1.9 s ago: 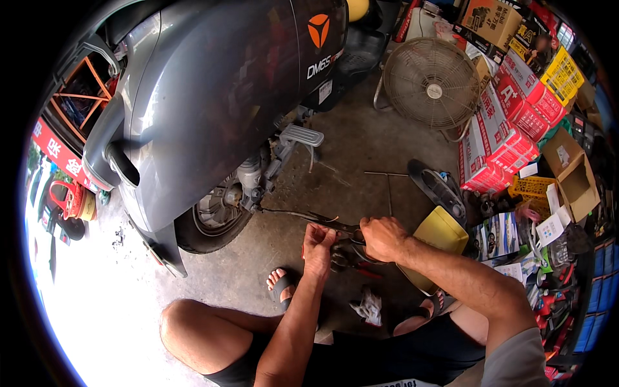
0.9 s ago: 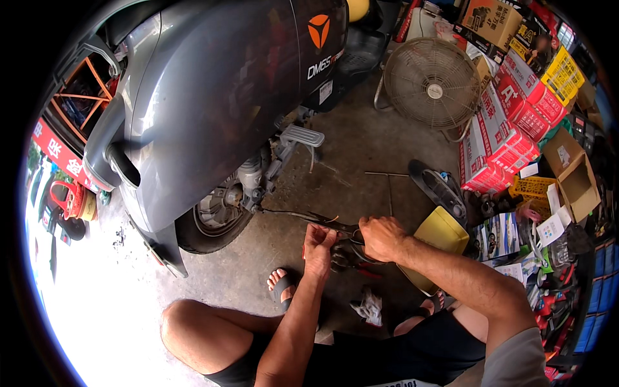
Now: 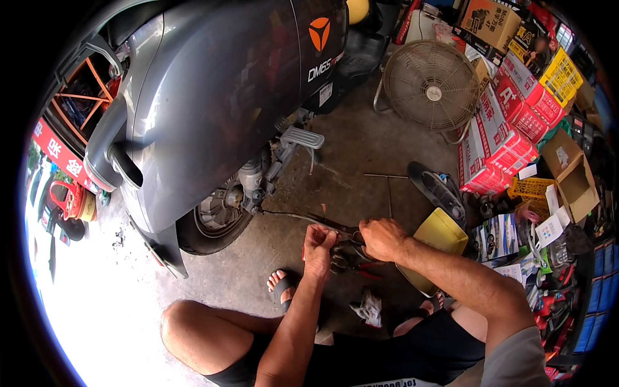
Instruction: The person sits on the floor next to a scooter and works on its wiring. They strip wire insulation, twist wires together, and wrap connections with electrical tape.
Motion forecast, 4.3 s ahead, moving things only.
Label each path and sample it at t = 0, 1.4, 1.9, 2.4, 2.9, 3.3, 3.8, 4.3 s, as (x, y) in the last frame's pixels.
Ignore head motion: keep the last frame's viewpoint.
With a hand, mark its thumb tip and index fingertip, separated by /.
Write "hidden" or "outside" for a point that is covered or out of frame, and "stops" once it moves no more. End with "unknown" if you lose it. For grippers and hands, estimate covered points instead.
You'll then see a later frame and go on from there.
large black-handled scissors: (351, 234) (344, 298) stops
left hand: (334, 232)/(327, 230) (330, 232)/(328, 232) (328, 232)/(327, 233) (328, 234)/(326, 235) (321, 229)/(323, 230) (318, 220)/(322, 224) stops
right hand: (367, 246)/(370, 229) (347, 296)/(354, 290) (337, 232)/(339, 233) (334, 234)/(334, 236) (327, 224)/(327, 232) (327, 222)/(326, 215) (322, 203)/(322, 203) (319, 199)/(319, 203)

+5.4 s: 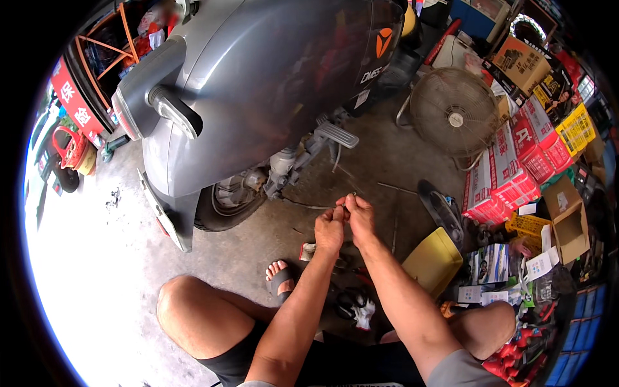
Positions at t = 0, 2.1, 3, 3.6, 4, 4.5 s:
large black-handled scissors: (343, 299) (343, 299) (343, 299) (343, 299) (341, 297) (362, 276)
left hand: (340, 206)/(347, 215) (330, 222)/(331, 231) (327, 229)/(331, 235) (326, 233)/(328, 236) (324, 233)/(326, 235) (330, 231)/(327, 233)
right hand: (350, 194)/(340, 203) (343, 205)/(337, 213) (349, 297)/(352, 287) (359, 280)/(361, 272) (345, 304)/(348, 293) (355, 296)/(362, 290)

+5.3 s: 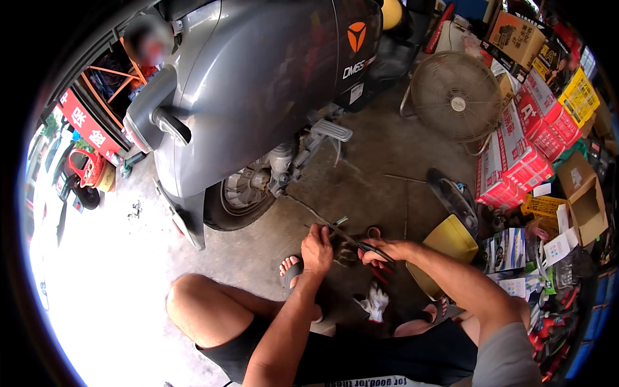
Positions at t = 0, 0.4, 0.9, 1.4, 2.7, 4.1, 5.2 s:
large black-handled scissors: (360, 245) (350, 241) (347, 244) (351, 245) (342, 257) (345, 247) (355, 292)
left hand: (325, 228)/(323, 231) (320, 232)/(324, 237) (316, 234)/(324, 242) (314, 243)/(318, 249) (328, 207)/(324, 209) (325, 214)/(319, 217) (333, 213)/(330, 210)
right hand: (366, 262)/(364, 259) (357, 258)/(361, 258) (357, 256)/(360, 251) (365, 256)/(370, 253) (332, 256)/(338, 251) (348, 256)/(352, 253) (362, 278)/(363, 274)

